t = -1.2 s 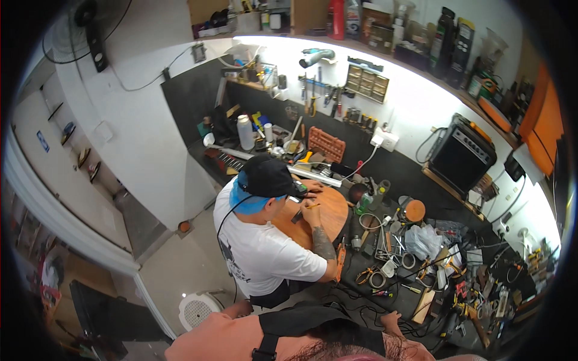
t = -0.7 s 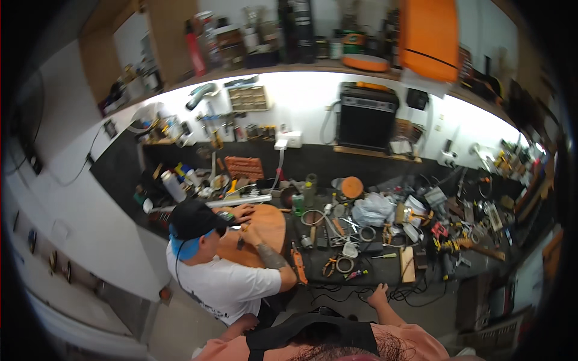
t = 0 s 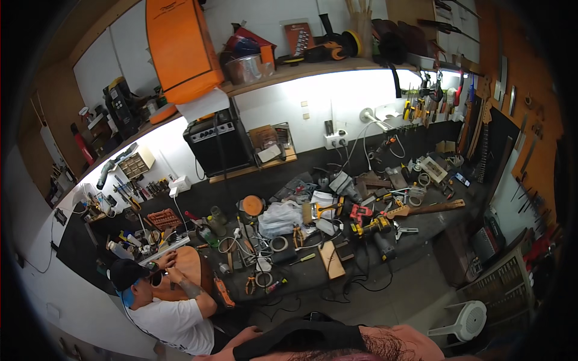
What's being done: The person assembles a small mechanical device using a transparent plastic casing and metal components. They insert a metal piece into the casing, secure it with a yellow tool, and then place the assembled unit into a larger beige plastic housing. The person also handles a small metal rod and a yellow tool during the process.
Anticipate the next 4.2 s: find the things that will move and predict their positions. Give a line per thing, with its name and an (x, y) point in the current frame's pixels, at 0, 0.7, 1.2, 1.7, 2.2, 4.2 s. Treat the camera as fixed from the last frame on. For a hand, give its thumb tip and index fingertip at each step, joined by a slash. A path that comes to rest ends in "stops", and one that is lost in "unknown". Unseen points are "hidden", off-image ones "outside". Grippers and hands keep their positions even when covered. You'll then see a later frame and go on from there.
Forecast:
left hand: (262, 332)/(260, 329) (286, 305)/(283, 302) (289, 304)/(289, 301) (298, 281)/(296, 281) (281, 313)/(281, 308) (348, 238)/(352, 222)
right hand: (365, 330)/(365, 330) (368, 326)/(368, 324) (380, 328)/(382, 327) (386, 304)/(385, 302) (393, 300)/(394, 300) (418, 323)/(417, 326)

